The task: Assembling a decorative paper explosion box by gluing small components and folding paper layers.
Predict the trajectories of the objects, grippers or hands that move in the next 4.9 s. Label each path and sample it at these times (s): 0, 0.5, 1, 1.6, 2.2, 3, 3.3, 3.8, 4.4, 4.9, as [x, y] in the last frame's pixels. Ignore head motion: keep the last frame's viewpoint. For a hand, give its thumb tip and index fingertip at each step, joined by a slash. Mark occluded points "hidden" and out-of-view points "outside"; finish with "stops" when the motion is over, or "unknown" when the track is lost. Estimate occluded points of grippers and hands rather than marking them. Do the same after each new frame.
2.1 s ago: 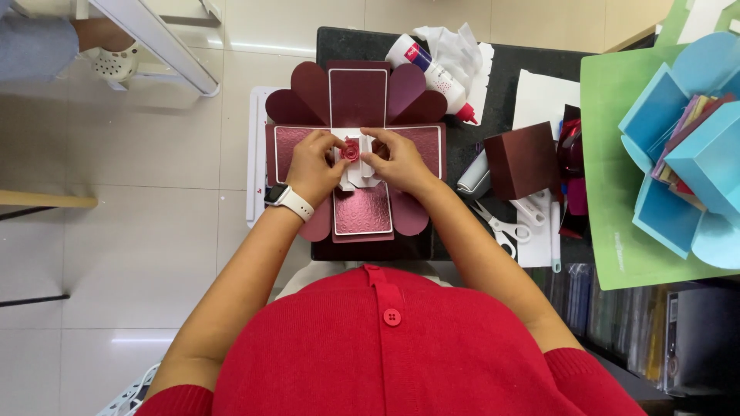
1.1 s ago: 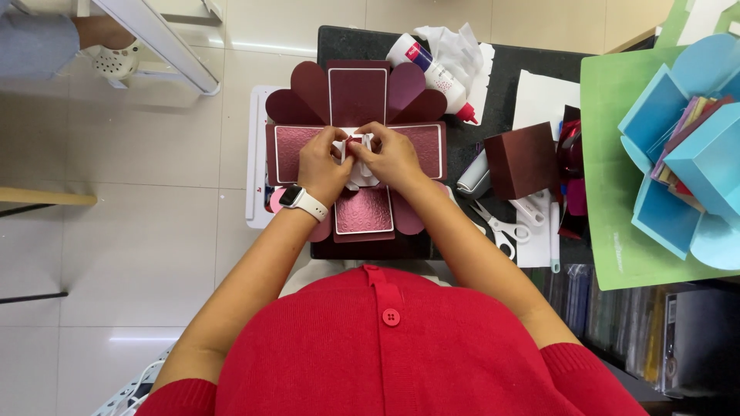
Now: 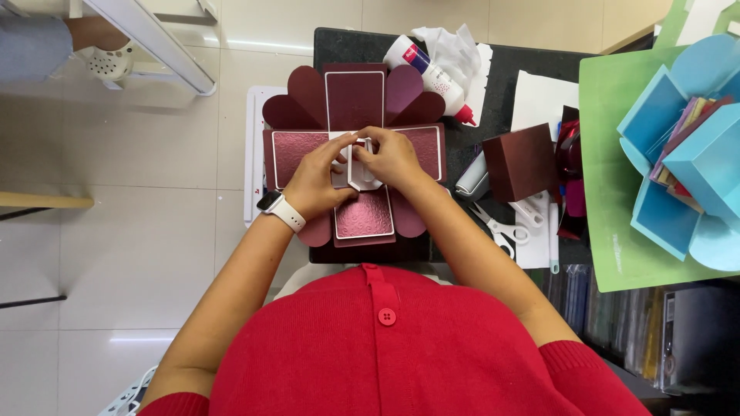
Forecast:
right hand: [354, 149]/[353, 135] [362, 150]/[351, 137] [362, 152]/[361, 136] [370, 146]/[367, 132] [367, 145]/[362, 135] [355, 156]/[356, 136] [348, 159]/[351, 138] [352, 165]/[359, 139] [352, 163]/[354, 152] [365, 166]/[365, 141]

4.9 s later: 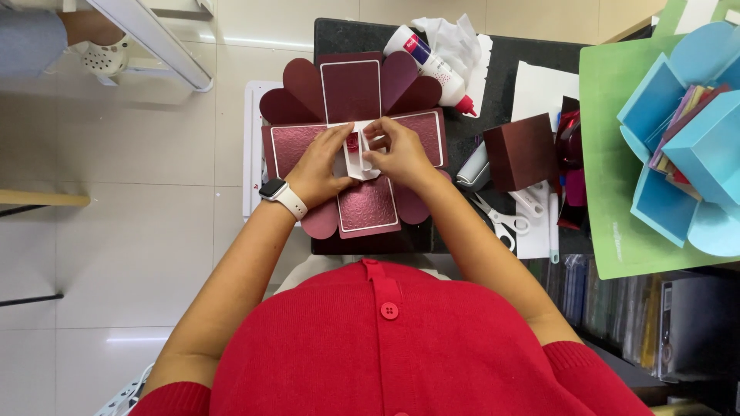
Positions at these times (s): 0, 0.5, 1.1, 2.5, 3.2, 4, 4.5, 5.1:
red paper rose: [351, 142] [351, 142] [351, 144] [366, 134] [403, 149] [351, 130] stops
narrow folded white paper piece: [351, 161] [351, 162] [350, 162] [352, 155] [423, 169] [409, 151] [352, 147] [324, 146]
wide folded white paper piece: [368, 158] [366, 160] [366, 162] [385, 151] [473, 148] [479, 138] [403, 143] [358, 190]
white glue bottle with red cap: [429, 67] [429, 67] [429, 67] [429, 67] [429, 67] [429, 67] [429, 67] [419, 56]
left hand: [353, 184]/[355, 124] [354, 185]/[356, 126] [355, 185]/[356, 127] [363, 152]/[348, 145] [421, 152]/[422, 138] [410, 165]/[405, 147] [359, 166]/[351, 154] [320, 165]/[316, 161]
right hand: [367, 156]/[366, 131] [365, 156]/[369, 137] [364, 156]/[368, 141] [392, 144]/[395, 130] [464, 155]/[476, 145] [465, 152]/[482, 141] [401, 151]/[413, 141] [435, 67]/[436, 51]

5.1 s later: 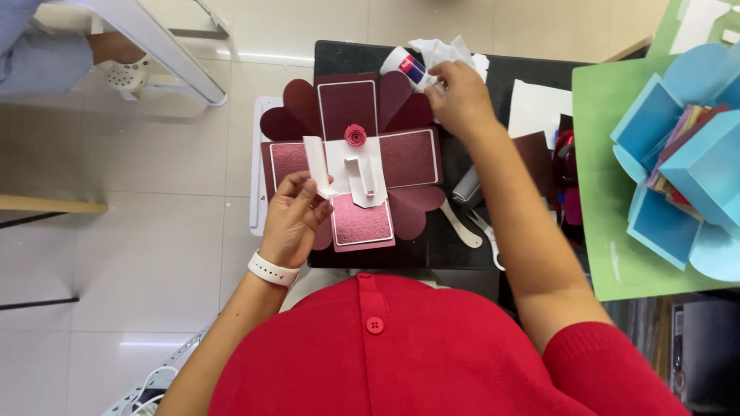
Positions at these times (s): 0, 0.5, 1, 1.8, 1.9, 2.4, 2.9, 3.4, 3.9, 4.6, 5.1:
narrow folded white paper piece: [317, 164] [314, 177] [335, 170] [329, 172] [329, 171] [329, 172] [336, 174] [332, 176] [323, 171] [282, 182] [286, 193]
white glue bottle with red cap: [416, 76] [436, 76] [415, 114] [397, 132] [396, 131] [398, 119] [403, 108] [460, 93] [492, 99] [445, 138] [438, 136]
left hand: [313, 182]/[309, 178] [313, 190]/[310, 189] [332, 187]/[331, 183] [331, 190]/[327, 185] [331, 190]/[327, 185] [332, 191]/[328, 186] [338, 194]/[333, 188] [331, 197]/[329, 191] [319, 188]/[319, 182] [282, 200]/[281, 195] [286, 210]/[284, 205]
right hand: [429, 88]/[430, 73] [422, 96]/[446, 70] [397, 146]/[406, 107] [373, 172]/[387, 121] [371, 170]/[386, 119] [369, 156]/[388, 106] [369, 147]/[390, 99] [452, 96]/[458, 75] [482, 86]/[505, 78] [427, 138]/[461, 98] [369, 156]/[366, 151]

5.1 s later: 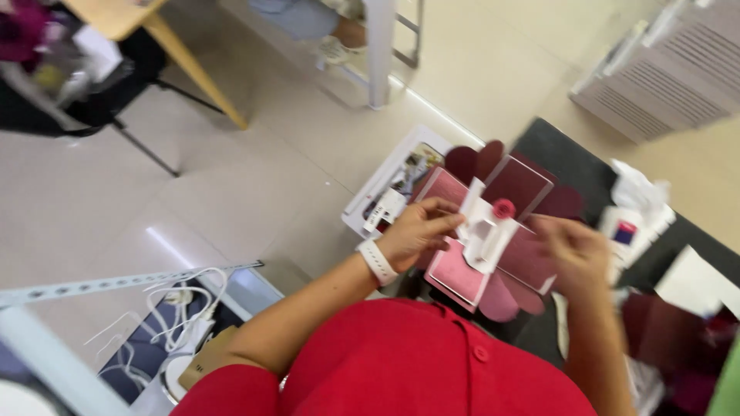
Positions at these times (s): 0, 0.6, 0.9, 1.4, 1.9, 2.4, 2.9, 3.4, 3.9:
narrow folded white paper piece: [469, 208] [485, 218] [489, 218] [485, 223] [485, 222] [485, 220] [496, 217] [502, 224] [486, 226]
left hand: [462, 221]/[457, 216] [479, 231]/[478, 227] [478, 226]/[481, 229] [475, 226]/[474, 225] [477, 223]/[478, 224] [478, 220]/[477, 222] [482, 220]/[482, 222] [487, 225]/[488, 225] [476, 230]/[488, 230]
right hand: [541, 224]/[536, 218] [491, 229]/[485, 230] [494, 229]/[485, 232] [510, 229]/[502, 221] [542, 228]/[518, 201] [534, 232]/[509, 207] [524, 246]/[500, 228] [529, 254]/[497, 241] [527, 260]/[517, 238]

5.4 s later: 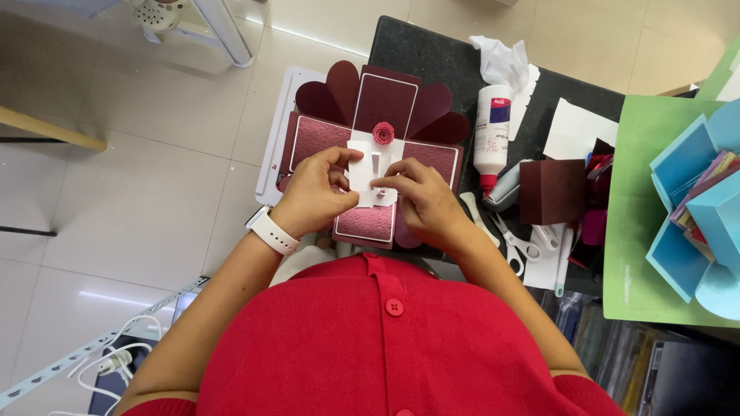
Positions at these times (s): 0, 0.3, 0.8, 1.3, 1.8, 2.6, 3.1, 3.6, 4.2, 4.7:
narrow folded white paper piece: [360, 172] [364, 174] [364, 177] [360, 171] [359, 171] [355, 168] [351, 167] [349, 167] [345, 158] [339, 164]
crumpled white tissue: [502, 61] [502, 61] [502, 61] [502, 61] [502, 61] [502, 61] [502, 61] [502, 61] [502, 61] [481, 51]
left hand: [356, 197]/[360, 157] [358, 197]/[364, 157] [357, 199]/[365, 158] [354, 195]/[362, 155] [351, 193]/[359, 155] [345, 191]/[355, 155] [343, 190]/[349, 153] [340, 189]/[345, 153] [335, 182]/[339, 146] [337, 187]/[337, 153]
right hand: [408, 190]/[376, 184] [409, 184]/[378, 181] [407, 157]/[374, 153] [416, 170]/[385, 172] [404, 186]/[376, 183] [400, 201]/[366, 191] [396, 201]/[364, 193] [393, 206]/[361, 195] [461, 136]/[439, 117] [493, 62]/[501, 64]

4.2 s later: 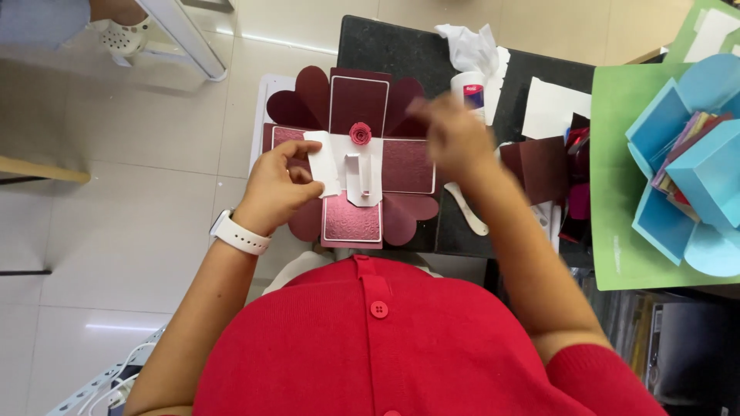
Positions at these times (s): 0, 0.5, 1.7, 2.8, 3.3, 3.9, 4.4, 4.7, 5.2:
red paper rose: [360, 134] [360, 134] [360, 134] [360, 134] [360, 134] [367, 139] [373, 142] [377, 161] [382, 171]
narrow folded white paper piece: [323, 163] [317, 170] [352, 158] [345, 186] [281, 185] [285, 171] [291, 171] [288, 177] [291, 178]
crumpled white tissue: [469, 49] [448, 37] [426, 63] stops
left hand: [315, 188]/[315, 151] [318, 193]/[314, 159] [337, 172]/[340, 152] [342, 180]/[336, 171] [281, 184]/[268, 173] [285, 166]/[273, 154] [283, 167]/[279, 151] [282, 171]/[280, 148] [284, 173]/[284, 151]
right hand: [436, 127]/[411, 111] [462, 47]/[470, 48] [365, 140]/[363, 125] [338, 162]/[336, 130] [410, 155]/[422, 159] [361, 135]/[358, 130] [367, 145]/[364, 129] [372, 160]/[375, 147] [380, 177]/[381, 158]

